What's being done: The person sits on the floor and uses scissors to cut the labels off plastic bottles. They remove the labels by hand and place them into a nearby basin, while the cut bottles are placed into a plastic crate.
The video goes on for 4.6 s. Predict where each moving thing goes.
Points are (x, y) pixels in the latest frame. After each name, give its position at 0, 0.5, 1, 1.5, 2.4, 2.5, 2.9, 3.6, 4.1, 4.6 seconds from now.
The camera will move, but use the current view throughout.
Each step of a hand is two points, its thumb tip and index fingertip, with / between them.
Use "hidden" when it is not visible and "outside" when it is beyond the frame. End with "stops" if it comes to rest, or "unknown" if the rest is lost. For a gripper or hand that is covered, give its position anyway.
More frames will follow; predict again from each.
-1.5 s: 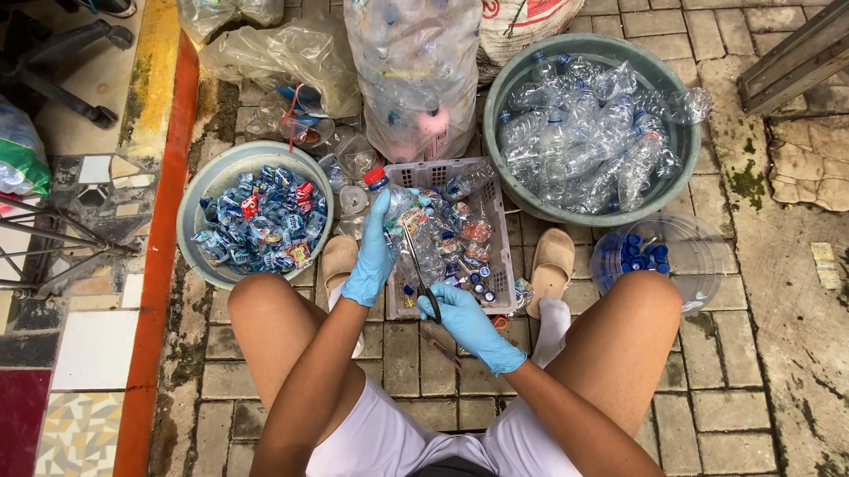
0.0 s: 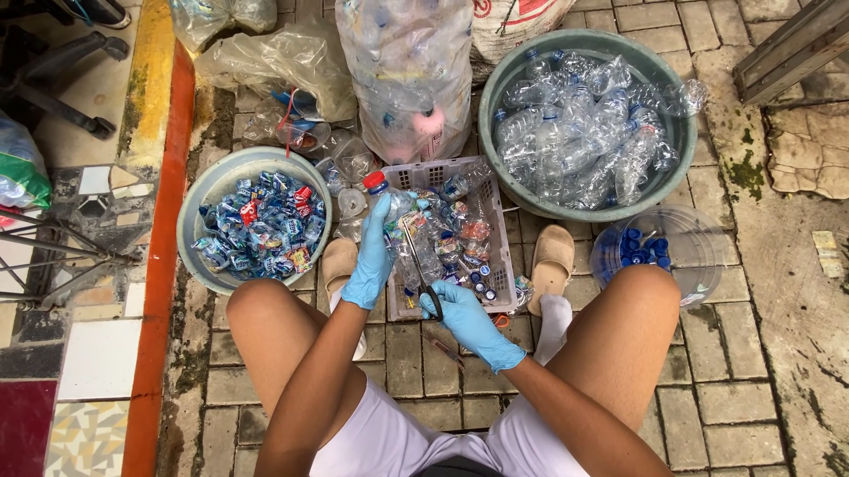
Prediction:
clear plastic bottle with red cap: (405, 232) (409, 234) (408, 233) (408, 234) (402, 233) (402, 234) (406, 233) (408, 236) (377, 220) (326, 212)
black-handled scissors: (422, 276) (424, 275) (424, 275) (426, 274) (426, 273) (426, 274) (428, 273) (427, 277) (426, 285) (476, 343)
left hand: (396, 198)/(396, 182) (406, 195)/(407, 188) (404, 193)/(403, 182) (404, 193)/(400, 189) (403, 196)/(407, 190) (403, 196)/(404, 187) (404, 188)/(404, 186) (408, 192)/(407, 187) (360, 183)/(357, 189) (301, 187)/(316, 191)
right hand: (418, 295)/(425, 304) (419, 292)/(426, 303) (418, 294)/(425, 303) (421, 297)/(427, 303) (421, 297)/(428, 303) (421, 296)/(428, 302) (423, 295)/(431, 301) (422, 297)/(431, 303) (423, 313)/(433, 307) (488, 344)/(496, 342)

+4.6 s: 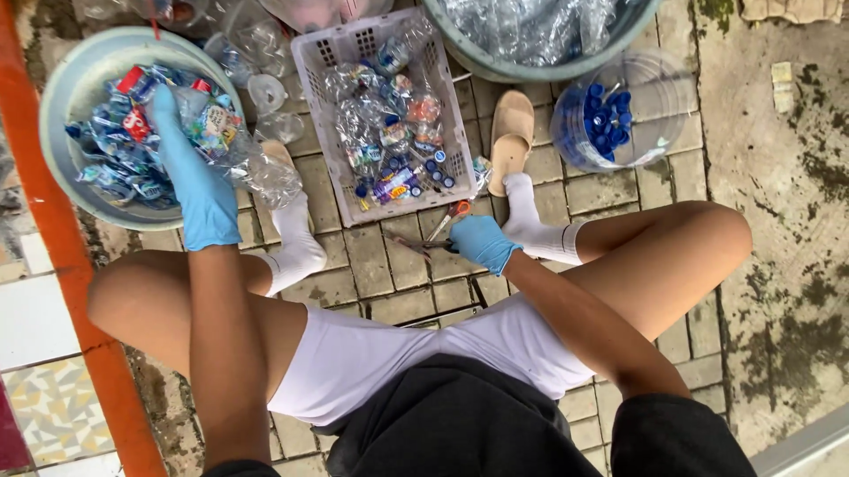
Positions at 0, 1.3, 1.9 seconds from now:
clear plastic bottle with red cap: (212, 133) (382, 145) (422, 159)
black-handled scissors: (442, 244) (458, 235) (458, 235)
left hand: (155, 101)/(184, 101) (411, 157)/(390, 134) (450, 171)/(431, 129)
right hand: (454, 245)/(462, 241) (438, 166)/(464, 185) (439, 145)/(470, 181)

